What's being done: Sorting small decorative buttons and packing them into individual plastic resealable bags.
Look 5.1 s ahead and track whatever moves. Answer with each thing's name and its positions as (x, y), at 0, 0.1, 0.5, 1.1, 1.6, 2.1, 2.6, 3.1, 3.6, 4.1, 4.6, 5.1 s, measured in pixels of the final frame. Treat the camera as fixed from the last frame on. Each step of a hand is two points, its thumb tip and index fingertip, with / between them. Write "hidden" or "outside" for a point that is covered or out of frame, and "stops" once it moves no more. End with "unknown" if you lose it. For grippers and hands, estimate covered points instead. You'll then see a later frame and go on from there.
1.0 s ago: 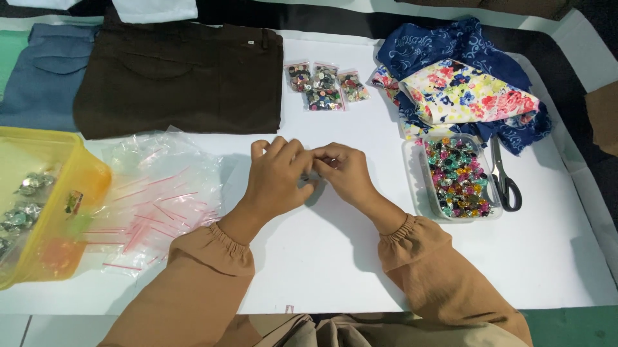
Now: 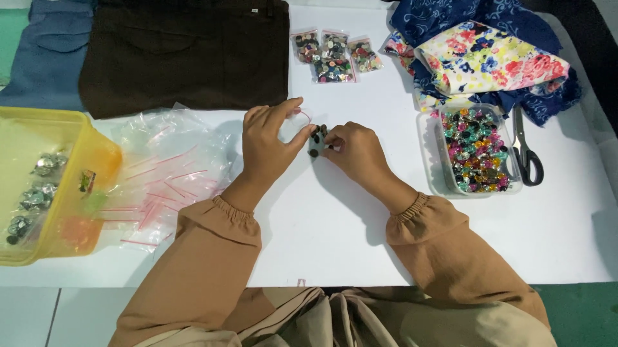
small clear resealable bag: (295, 126) (296, 127) (295, 127) (304, 133) (309, 138) (302, 132) (299, 131) (307, 135) (308, 136) (296, 128) (296, 128) (309, 135)
small dark button: hidden hidden (312, 146) (329, 121) (317, 125) hidden hidden hidden hidden hidden hidden hidden
small dark button: hidden hidden hidden hidden hidden hidden (321, 135) (335, 115) (317, 122) hidden hidden hidden
small dark button: hidden hidden hidden hidden hidden hidden hidden hidden hidden hidden (322, 132) (328, 117)
left hand: (310, 126)/(299, 99) (312, 126)/(301, 100) (311, 128)/(302, 100) (319, 135)/(311, 104) (328, 143)/(320, 109) (322, 130)/(306, 100) (318, 126)/(297, 99) (328, 138)/(312, 104) (329, 140)/(316, 105) (318, 127)/(297, 97) (319, 129)/(299, 98) (331, 143)/(316, 106)
right hand: (328, 150)/(329, 141) (332, 148)/(329, 142) (316, 157)/(310, 151) (336, 120)/(328, 118) (320, 128)/(317, 120) (333, 131)/(327, 123) (330, 138)/(326, 134) (337, 118)/(335, 109) (326, 121)/(318, 115) (327, 133)/(312, 129) (330, 134)/(323, 129) (329, 117)/(327, 110)

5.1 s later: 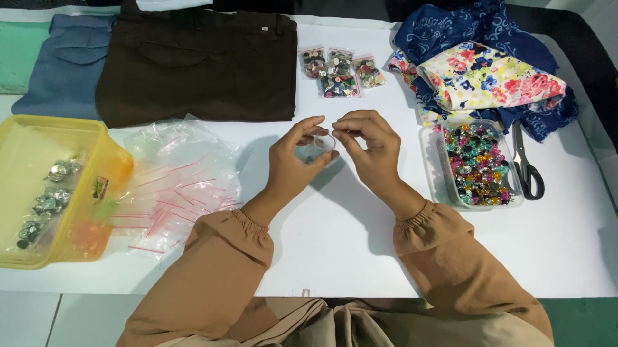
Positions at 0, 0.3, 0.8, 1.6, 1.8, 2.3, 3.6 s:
small clear resealable bag: (316, 147) (315, 147) (304, 139) (308, 141) (313, 145) (314, 148) (295, 182)
small dark button: (335, 130) (323, 137) hidden hidden hidden hidden hidden
small dark button: hidden hidden (324, 146) (331, 141) (338, 127) (322, 138) hidden
left hand: (337, 154)/(323, 119) (335, 155)/(324, 119) (322, 138)/(305, 109) (327, 143)/(308, 110) (336, 150)/(316, 113) (335, 151)/(319, 114) (313, 196)/(295, 195)
right hand: (335, 130)/(334, 123) (325, 138)/(323, 133) (326, 151)/(320, 134) (333, 144)/(332, 138) (339, 128)/(338, 122) (326, 139)/(323, 134) (307, 156)/(304, 136)

